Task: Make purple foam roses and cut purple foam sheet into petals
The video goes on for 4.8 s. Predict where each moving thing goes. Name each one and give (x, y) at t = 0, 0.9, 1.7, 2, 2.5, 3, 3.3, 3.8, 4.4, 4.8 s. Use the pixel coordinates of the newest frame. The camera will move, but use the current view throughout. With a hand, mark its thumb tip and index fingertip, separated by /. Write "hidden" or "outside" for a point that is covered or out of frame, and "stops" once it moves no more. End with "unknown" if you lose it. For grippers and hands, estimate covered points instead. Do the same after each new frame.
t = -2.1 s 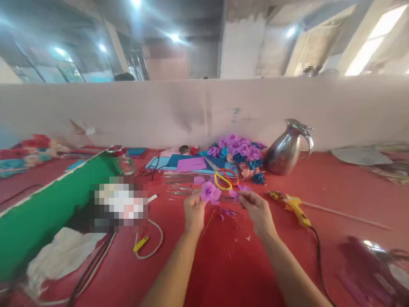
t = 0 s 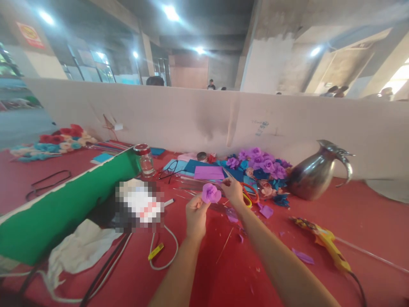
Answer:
purple foam rose on a wire stem: (211, 194) (236, 197) (230, 202) (225, 200) (220, 199) (223, 202) (233, 212) (240, 218) stops
purple foam petal: hidden (260, 218) (252, 225) (247, 226) (241, 217) (244, 224) (254, 241) (255, 259) (250, 252) (249, 250)
yellow hot glue gun: (326, 240) (326, 240) (326, 240) (326, 240) (325, 234) (336, 221) (328, 220) (327, 244) (295, 276) (288, 276)
left hand: (213, 198)/(211, 191) (240, 214)/(240, 213) (251, 224)/(247, 217) (248, 220)/(241, 218) (241, 216)/(235, 213) (241, 222)/(235, 220) (247, 238)/(242, 230) (254, 252)/(247, 246) (248, 248)/(244, 246) (248, 248)/(244, 247)
right hand: (221, 185)/(221, 184) (258, 222)/(253, 223) (257, 227)/(258, 232) (257, 227)/(260, 237) (335, 245)/(336, 245) (320, 231)/(323, 226) (321, 234)/(319, 227) (326, 253)/(312, 252) (296, 292)/outside (288, 291)/outside

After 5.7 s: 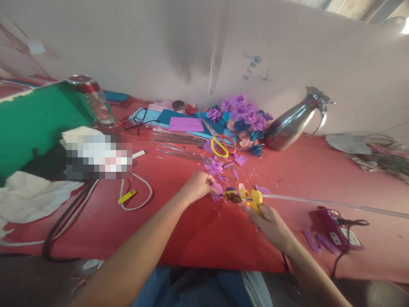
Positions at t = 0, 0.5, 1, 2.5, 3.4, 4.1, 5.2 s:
purple foam rose on a wire stem: (214, 166) (214, 167) (214, 166) (213, 162) (211, 163) (212, 164) (212, 158)
purple foam petal: (217, 191) (217, 192) (217, 192) (222, 186) (215, 185) (216, 187) (226, 178)
yellow hot glue gun: (249, 199) (254, 198) (254, 198) (269, 174) (245, 191) (250, 188) (271, 173)
left hand: (216, 192)/(214, 188) (215, 192)/(213, 189) (216, 192)/(213, 189) (220, 186)/(217, 185) (214, 187)/(212, 185) (216, 187)/(212, 185) (223, 177)/(218, 176)
right hand: (246, 207)/(252, 219) (251, 205)/(260, 219) (252, 207)/(261, 220) (264, 175)/(262, 185) (241, 199)/(251, 211) (246, 196)/(259, 208) (229, 171)/(226, 174)

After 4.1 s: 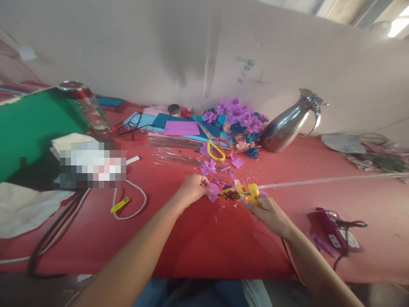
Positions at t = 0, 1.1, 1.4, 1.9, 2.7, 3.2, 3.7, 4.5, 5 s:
purple foam rose on a wire stem: (208, 168) (207, 162) (214, 150) (196, 158) (208, 151) (205, 153) (209, 159) (214, 159) (216, 160)
purple foam petal: (213, 192) (222, 183) (237, 160) (236, 161) (230, 161) (230, 159) (232, 157) (231, 157) (231, 160)
yellow hot glue gun: (247, 193) (267, 176) stops
left hand: (213, 192)/(209, 190) (219, 182)/(215, 180) (208, 167)/(209, 168) (211, 168)/(208, 174) (209, 164)/(206, 163) (210, 165)/(209, 164) (212, 169)/(211, 166) (209, 168)/(208, 161) (209, 170)/(212, 168)
right hand: (243, 201)/(257, 212) (225, 176)/(222, 179) (246, 155)/(242, 162) (245, 158)/(240, 163) (239, 162)/(239, 164) (238, 161)/(235, 164) (235, 160)/(231, 163) (232, 161)/(230, 162) (226, 166)/(229, 163)

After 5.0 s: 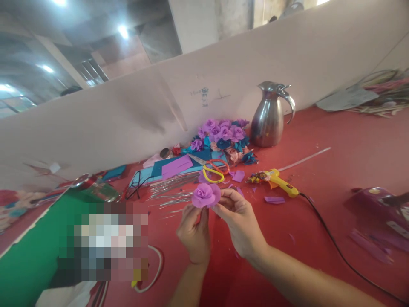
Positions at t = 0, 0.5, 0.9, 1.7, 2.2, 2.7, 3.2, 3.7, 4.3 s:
left hand: (206, 207)/(208, 203) (205, 210)/(209, 208) (206, 211)/(210, 209) (215, 209)/(212, 195) (212, 208)/(209, 199) (200, 205)/(198, 196) (208, 208)/(208, 205) (206, 205)/(205, 203) (206, 207)/(205, 205)
right hand: (211, 203)/(216, 196) (209, 209)/(208, 197) (209, 208)/(206, 200) (213, 201)/(212, 199) (213, 205)/(213, 201) (208, 215)/(206, 213) (216, 198)/(218, 203) (218, 199)/(222, 203) (214, 203)/(215, 203)

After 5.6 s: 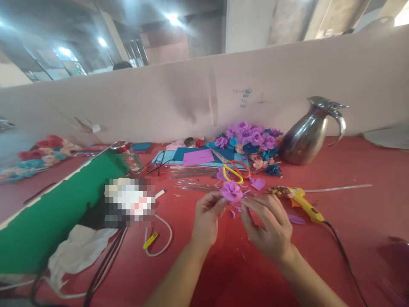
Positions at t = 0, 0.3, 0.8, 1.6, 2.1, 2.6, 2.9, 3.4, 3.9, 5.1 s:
purple foam rose on a wire stem: (231, 191) (221, 189) (231, 195) (231, 192) (230, 190) (230, 196) (234, 194) (238, 192) (234, 198) (236, 212)
left hand: (228, 198)/(227, 197) (225, 200)/(221, 202) (231, 205)/(229, 203) (229, 199)/(228, 201) (229, 199)/(228, 195) (225, 199)/(227, 206) (229, 200)/(229, 194) (229, 207)/(226, 200) (225, 199)/(226, 203) (233, 209)/(240, 202)
right hand: (246, 209)/(241, 206) (236, 210)/(234, 206) (243, 202)/(240, 206) (244, 201)/(244, 206) (238, 201)/(239, 215) (235, 209)/(232, 215) (230, 206)/(226, 209) (232, 208)/(232, 208) (226, 211)/(227, 214) (238, 221)/(229, 215)

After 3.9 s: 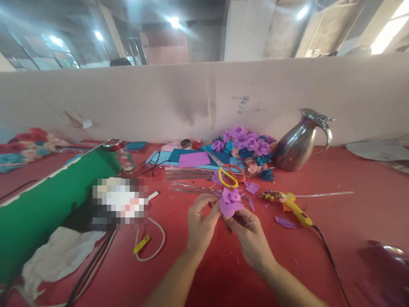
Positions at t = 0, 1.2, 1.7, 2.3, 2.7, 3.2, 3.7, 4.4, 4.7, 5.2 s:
purple foam rose on a wire stem: (231, 201) (233, 215) (228, 196) (222, 195) (228, 205) (227, 205) (205, 186) (177, 181) (172, 181) (177, 186)
left hand: (222, 202)/(223, 206) (230, 212)/(237, 205) (230, 205)/(233, 200) (228, 206)/(228, 203) (227, 207)/(232, 202) (224, 206)/(230, 212) (216, 194)/(213, 193) (184, 185)/(185, 184) (179, 184)/(182, 186) (196, 184)/(197, 184)
right hand: (223, 215)/(224, 217) (234, 224)/(226, 219) (229, 209)/(227, 215) (226, 211)/(224, 214) (228, 212)/(227, 210) (246, 204)/(235, 211) (219, 217)/(214, 214) (211, 175)/(212, 171) (207, 176)/(207, 174) (217, 179)/(213, 173)

